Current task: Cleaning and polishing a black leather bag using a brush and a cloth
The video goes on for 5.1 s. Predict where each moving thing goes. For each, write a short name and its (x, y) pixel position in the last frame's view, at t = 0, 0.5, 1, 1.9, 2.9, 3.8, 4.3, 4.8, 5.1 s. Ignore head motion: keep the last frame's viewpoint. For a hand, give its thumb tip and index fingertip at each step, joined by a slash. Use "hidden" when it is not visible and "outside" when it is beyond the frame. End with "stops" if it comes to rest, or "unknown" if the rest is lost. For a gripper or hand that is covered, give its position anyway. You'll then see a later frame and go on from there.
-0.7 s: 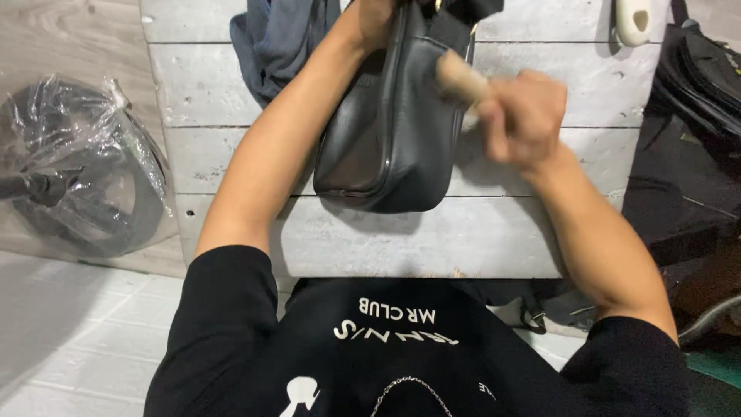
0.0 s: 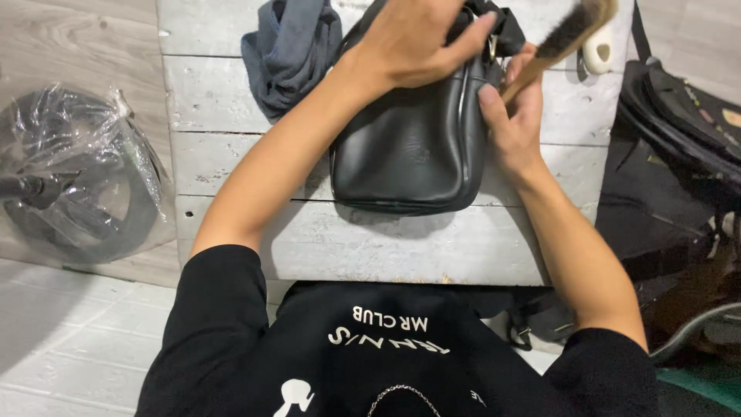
black leather bag: (411, 118) (409, 107) (386, 102) (382, 89) (366, 103) (435, 76) (450, 64) (458, 61) (452, 50)
wooden-handled brush: (556, 49) (544, 47) (517, 49) (539, 71) (506, 85) (573, 46) (532, 94) (540, 92) (573, 68)
blue-gray cloth: (289, 58) (306, 45) (490, 147) (415, 137) (402, 154) (310, 121) stops
right hand: (486, 87)/(507, 80) (490, 78)/(515, 74) (461, 93)/(508, 83) (443, 106)/(510, 127) (427, 119)/(486, 135) (522, 42)/(555, 63) (469, 124)/(521, 94) (497, 93)/(536, 81) (506, 86)/(547, 68)

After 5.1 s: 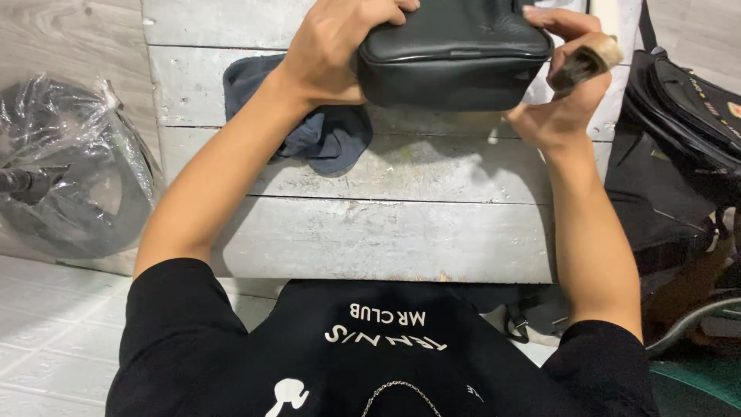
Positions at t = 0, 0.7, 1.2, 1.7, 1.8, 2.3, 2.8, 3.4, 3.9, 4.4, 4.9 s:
black leather bag: (454, 44) (459, 37) (444, 25) (445, 28) (452, 31) (457, 30) (455, 27) (447, 21) stops
wooden-handled brush: (581, 65) (460, 124) (488, 77) (475, 74) (438, 93) (391, 116) (426, 102) (487, 63) (448, 80) (433, 92) (427, 95)
left hand: (408, 65)/(398, 21) (408, 64)/(390, 17) (405, 68)/(377, 14) (398, 59)/(382, 20) (398, 57)/(381, 23) (395, 76)/(389, 31) (412, 74)/(381, 29) (407, 61)/(381, 21) (406, 65)/(380, 22) (402, 58)/(379, 21) (408, 68)/(379, 25)
right hand: (509, 83)/(553, 64) (470, 141)/(473, 122) (494, 104)/(508, 85) (487, 102)/(488, 120) (455, 119)/(465, 111) (413, 139)/(425, 112) (450, 126)/(465, 135) (483, 100)/(490, 112) (460, 113)/(468, 98) (451, 119)/(459, 113) (444, 121)/(453, 113)

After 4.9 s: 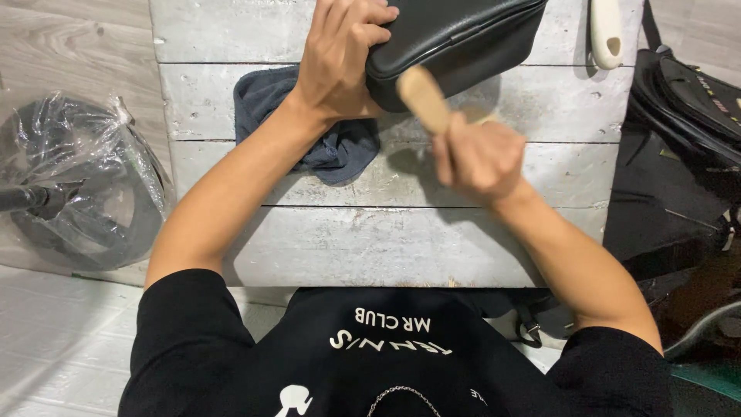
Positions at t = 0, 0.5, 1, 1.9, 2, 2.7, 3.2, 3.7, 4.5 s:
black leather bag: (449, 32) (443, 31) (444, 27) (441, 33) (442, 34) (441, 26) (436, 17) stops
wooden-handled brush: (430, 105) (425, 107) (411, 121) (432, 109) (425, 108) (435, 106) stops
left hand: (410, 80)/(380, 40) (407, 80)/(376, 40) (406, 101)/(380, 42) (403, 83)/(379, 44) (401, 79)/(380, 43) (404, 82)/(384, 43) (399, 74)/(386, 43) stops

